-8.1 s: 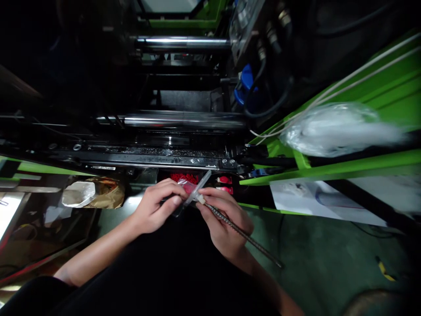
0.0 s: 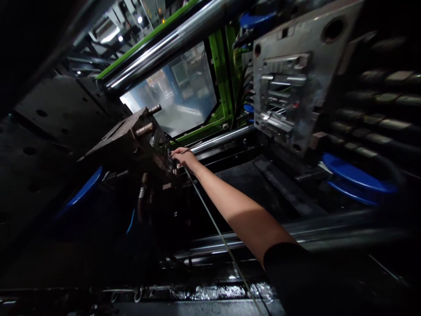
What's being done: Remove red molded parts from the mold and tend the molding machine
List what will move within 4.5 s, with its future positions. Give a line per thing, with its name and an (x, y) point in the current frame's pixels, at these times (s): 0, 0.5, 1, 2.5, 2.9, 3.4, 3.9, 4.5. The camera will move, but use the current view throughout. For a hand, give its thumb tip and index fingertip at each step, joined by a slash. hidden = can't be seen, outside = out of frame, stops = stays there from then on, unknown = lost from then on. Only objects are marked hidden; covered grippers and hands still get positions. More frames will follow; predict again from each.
metal rod tool with white tip: hidden (192, 140) (189, 210) hidden hidden hidden hidden hidden
right hand: (173, 155)/(173, 156) (173, 146)/(175, 151) (169, 204)/(165, 200) unknown

